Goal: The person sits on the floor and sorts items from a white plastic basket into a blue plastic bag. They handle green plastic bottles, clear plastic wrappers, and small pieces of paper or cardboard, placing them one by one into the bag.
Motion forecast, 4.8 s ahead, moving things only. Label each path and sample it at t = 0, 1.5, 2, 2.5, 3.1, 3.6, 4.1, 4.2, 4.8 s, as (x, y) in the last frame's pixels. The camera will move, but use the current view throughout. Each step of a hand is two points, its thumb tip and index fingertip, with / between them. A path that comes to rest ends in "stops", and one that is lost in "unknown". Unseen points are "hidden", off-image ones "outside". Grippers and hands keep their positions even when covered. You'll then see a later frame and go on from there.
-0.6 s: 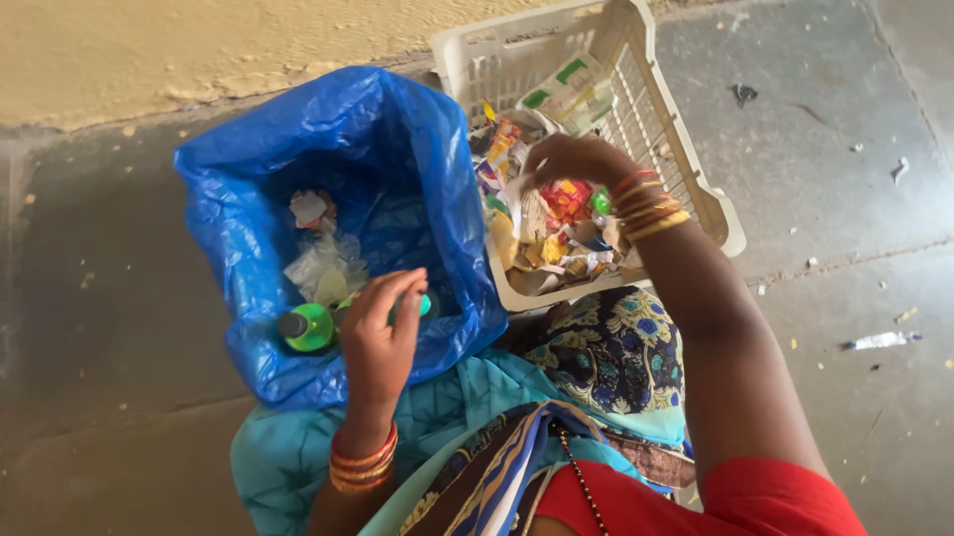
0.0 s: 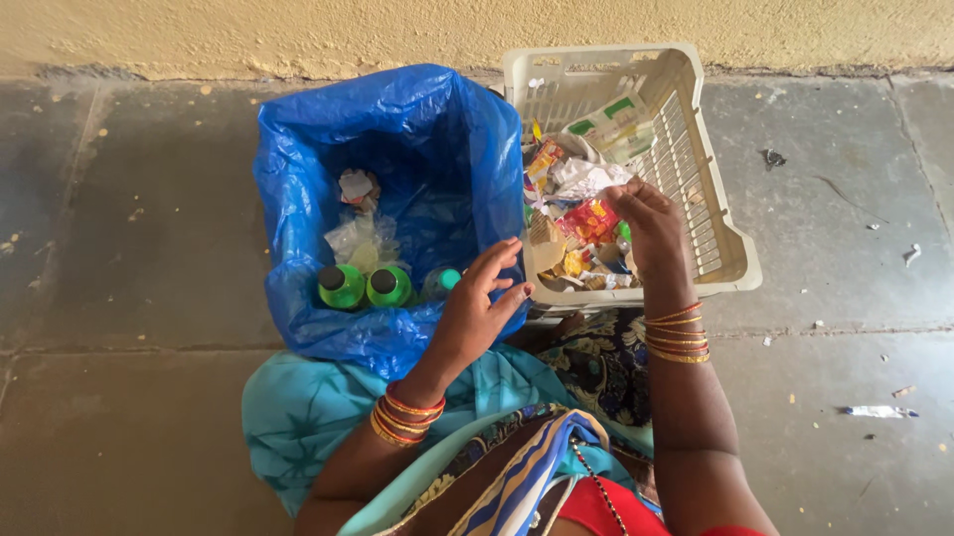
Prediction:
crumpled white paper: (586, 179) (538, 122) stops
pale orange flat wrapper: (544, 243) (566, 202) (620, 174) hidden hidden hidden hidden hidden hidden
small corrugated cardboard piece: hidden hidden hidden hidden (599, 196) (625, 199) (545, 272) (542, 271) (535, 269)
left hand: (530, 285)/(517, 239) (521, 289)/(511, 244) (553, 322)/(554, 274) (566, 339)/(559, 288) (572, 334)/(568, 286) (553, 276)/(558, 249) (536, 277)/(556, 263) (529, 275)/(552, 263) (505, 257)/(546, 253)
right hand: (615, 189)/(613, 194) (612, 201)/(609, 196) (668, 190)/(673, 174) (609, 243)/(591, 230) (624, 199)/(617, 194) (601, 234)/(594, 225) (611, 238)/(605, 238) (618, 251)/(616, 256) (635, 222)/(628, 212)

